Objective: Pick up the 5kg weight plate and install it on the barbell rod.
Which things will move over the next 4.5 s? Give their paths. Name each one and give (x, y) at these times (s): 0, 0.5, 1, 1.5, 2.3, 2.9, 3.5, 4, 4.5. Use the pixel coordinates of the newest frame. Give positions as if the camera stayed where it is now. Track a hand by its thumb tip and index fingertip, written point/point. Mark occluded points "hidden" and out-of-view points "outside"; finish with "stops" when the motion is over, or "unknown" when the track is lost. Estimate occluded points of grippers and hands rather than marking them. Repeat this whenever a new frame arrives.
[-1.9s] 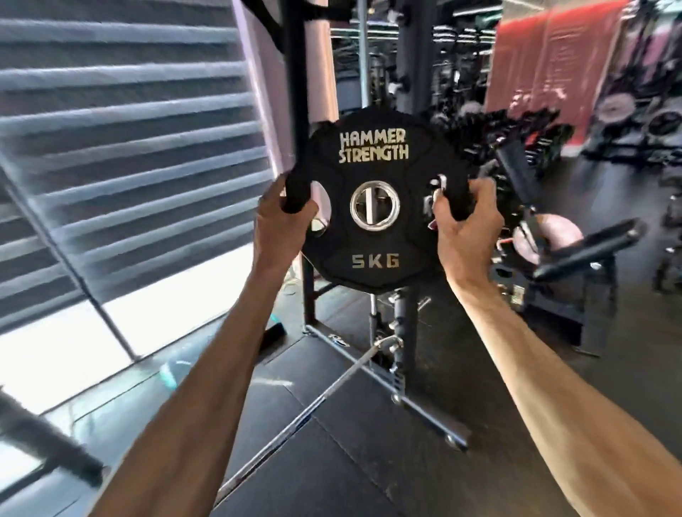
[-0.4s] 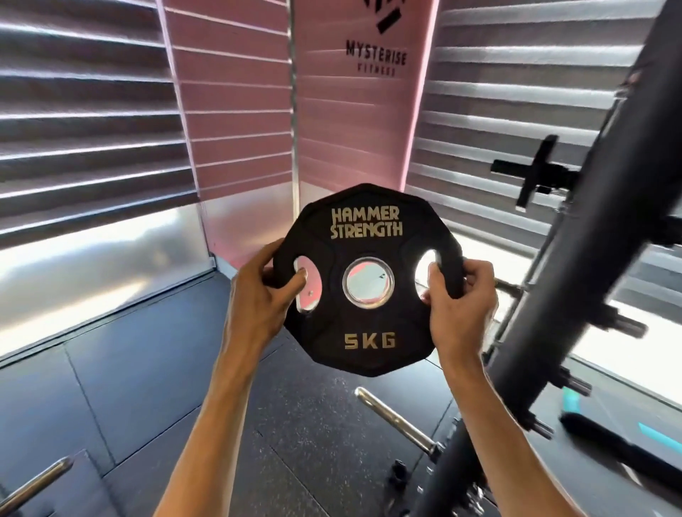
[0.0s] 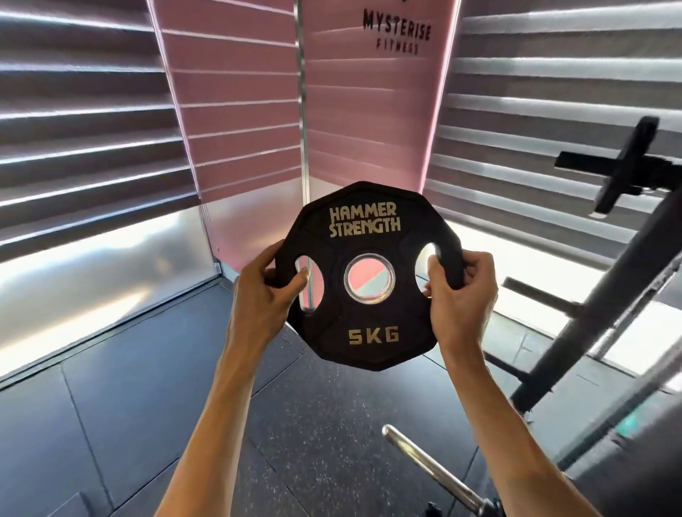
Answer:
black 5kg weight plate: (369, 277) (369, 203) (399, 177) (487, 179) (580, 191) (584, 194) (625, 192) (647, 192) (646, 190)
left hand: (309, 268)/(294, 238) (330, 194)/(326, 180) (364, 164)/(366, 153) (453, 155)/(458, 148) (543, 151)/(556, 144) (550, 152)/(563, 142) (583, 155)/(600, 144) (591, 160)/(607, 156) (503, 273)/(497, 275)
right hand: (434, 257)/(452, 258) (403, 187)/(414, 189) (416, 165)/(425, 168) (496, 160)/(503, 161) (550, 159)/(547, 157) (558, 164)/(552, 161) (581, 162)/(584, 162) (590, 163)/(599, 170) (494, 276)/(489, 286)

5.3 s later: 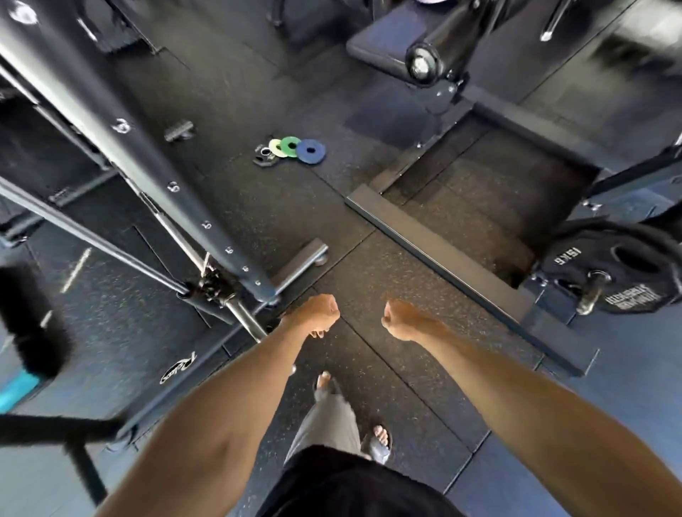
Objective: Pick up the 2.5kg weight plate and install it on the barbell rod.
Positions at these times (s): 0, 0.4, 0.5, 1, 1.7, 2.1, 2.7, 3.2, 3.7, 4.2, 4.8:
black 2.5kg weight plate: (265, 156) (265, 156) (265, 156) (265, 156) (265, 156) (265, 156) (265, 156) (266, 154) (247, 133) (206, 66) (196, 41)
left hand: (332, 310)/(334, 316) (327, 236)/(327, 246) (326, 213)/(326, 223) (309, 132)/(312, 139) (266, 85)/(268, 94) (250, 97)/(253, 104) (261, 155)/(258, 162) (257, 161)/(252, 165) (240, 144)/(231, 148) (202, 85)/(197, 87) (203, 55)/(207, 68)
right hand: (385, 316)/(394, 323) (375, 237)/(381, 241) (370, 215)/(375, 219) (345, 132)/(348, 139) (291, 84)/(294, 88) (269, 86)/(273, 91) (272, 134)/(272, 135) (273, 143)/(273, 141) (253, 119)/(251, 119) (206, 45)/(206, 42) (183, 20)/(180, 16)

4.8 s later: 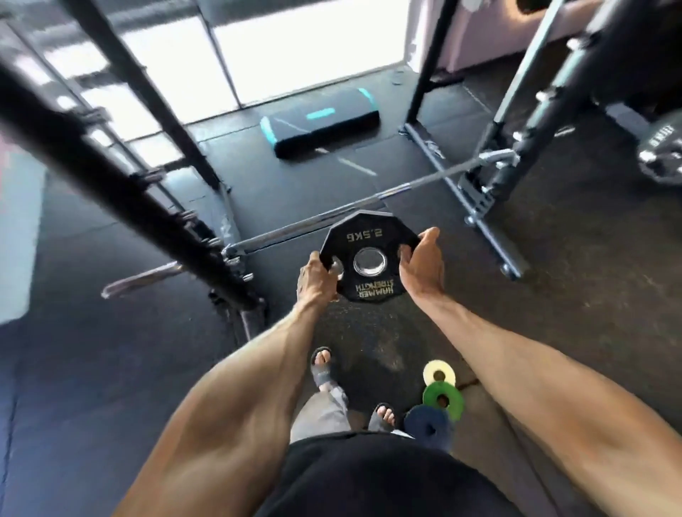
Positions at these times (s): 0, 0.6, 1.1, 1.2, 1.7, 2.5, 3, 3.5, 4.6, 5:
black 2.5kg weight plate: (370, 259) (152, 335) outside outside outside outside outside outside outside outside
left hand: (332, 262)/(322, 267) (109, 373)/(117, 385) outside outside outside outside outside outside outside outside
right hand: (402, 246)/(413, 242) (151, 295)/(158, 280) outside outside outside outside outside outside outside outside

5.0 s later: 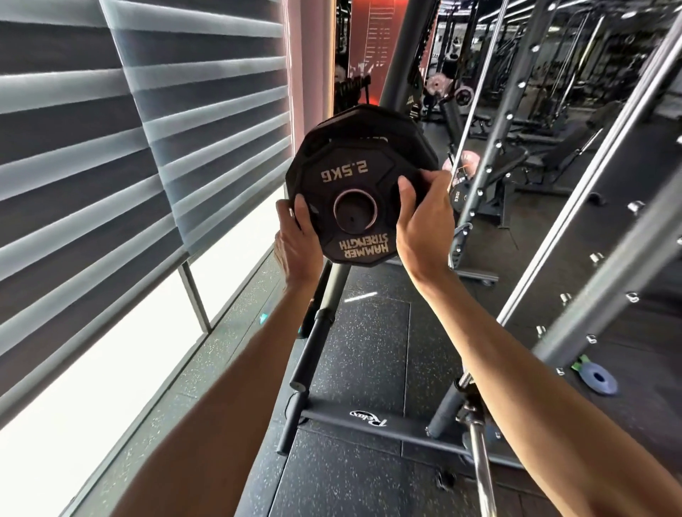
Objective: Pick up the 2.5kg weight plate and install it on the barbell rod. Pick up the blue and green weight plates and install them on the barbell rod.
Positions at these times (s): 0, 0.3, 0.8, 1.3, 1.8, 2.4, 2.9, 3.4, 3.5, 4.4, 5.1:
black 2.5kg weight plate: (355, 208) (357, 207) (343, 201) hidden hidden hidden hidden hidden hidden hidden hidden
left hand: (299, 202)/(299, 208) (301, 214)/(302, 215) (406, 352)/(410, 364) outside outside outside outside (663, 319)/(656, 324) (659, 315)/(652, 320) (589, 356)/(587, 353) (573, 367)/(579, 360)
right hand: (406, 178)/(419, 181) (403, 186)/(416, 178) (479, 327)/(478, 331) outside outside outside outside outside (681, 323)/(680, 328) (605, 370)/(610, 370) (595, 388)/(597, 381)

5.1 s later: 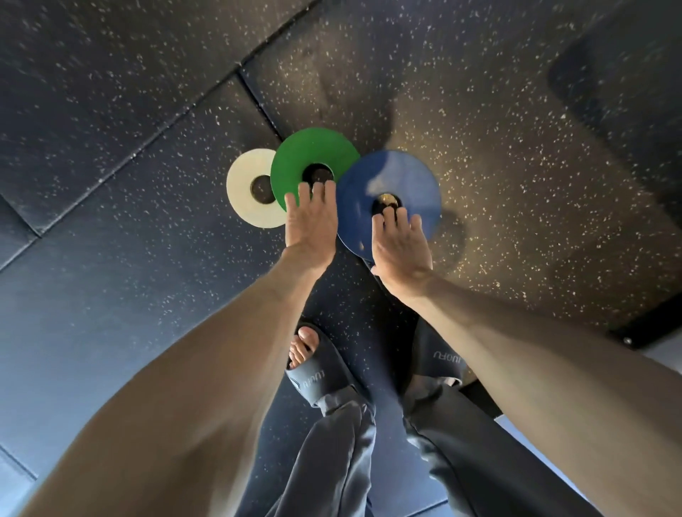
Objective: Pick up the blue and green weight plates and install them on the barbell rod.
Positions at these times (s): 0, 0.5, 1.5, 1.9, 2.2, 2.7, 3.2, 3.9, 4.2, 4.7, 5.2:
blue weight plate: (388, 205) (398, 218) hidden hidden hidden hidden hidden outside outside outside outside
green weight plate: (317, 174) (317, 214) hidden hidden hidden hidden hidden outside outside outside outside
left hand: (315, 245)/(324, 191) (344, 268)/(329, 215) unknown
right hand: (386, 268)/(386, 240) (404, 281)/(408, 234) unknown

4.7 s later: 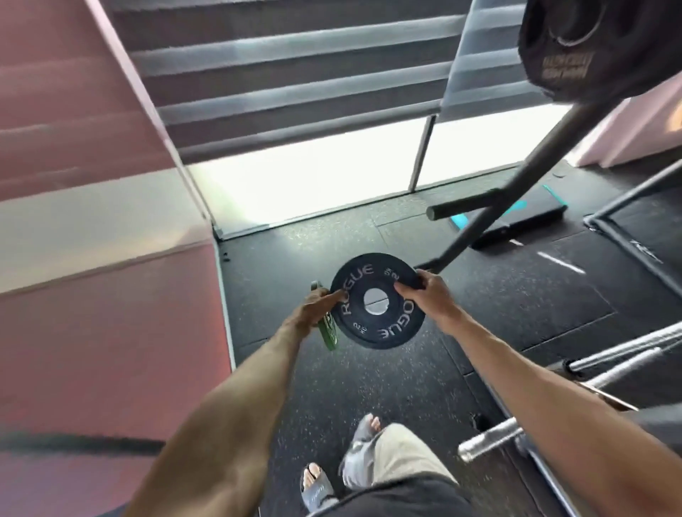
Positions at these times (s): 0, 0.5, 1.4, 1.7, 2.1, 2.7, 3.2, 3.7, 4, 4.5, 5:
blue weight plate: (376, 301) (409, 240) (433, 218) (437, 221) (459, 211) (476, 202) stops
green weight plate: (324, 317) (363, 233) (405, 196) (408, 201) (412, 196) (403, 209) (426, 218) (442, 220) (464, 211) (458, 205) (458, 205)
left hand: (348, 292)/(343, 299) (396, 209)/(386, 221) (428, 186)/(416, 195) (426, 197)/(421, 196) (425, 176)/(445, 176) (413, 192)/(420, 196) (433, 199)/(442, 202) (440, 197)/(441, 195) (458, 189)/(461, 188) (493, 220)/(491, 223) (509, 414)/(506, 410)
right hand: (392, 284)/(398, 281) (426, 224)/(433, 226) (441, 203)/(454, 210) (448, 214)/(454, 213) (477, 203)/(477, 201) (457, 187)/(465, 182) (436, 216)/(444, 219) (450, 220)/(453, 219) (475, 203)/(480, 206) (483, 245)/(485, 253) (503, 443)/(499, 452)

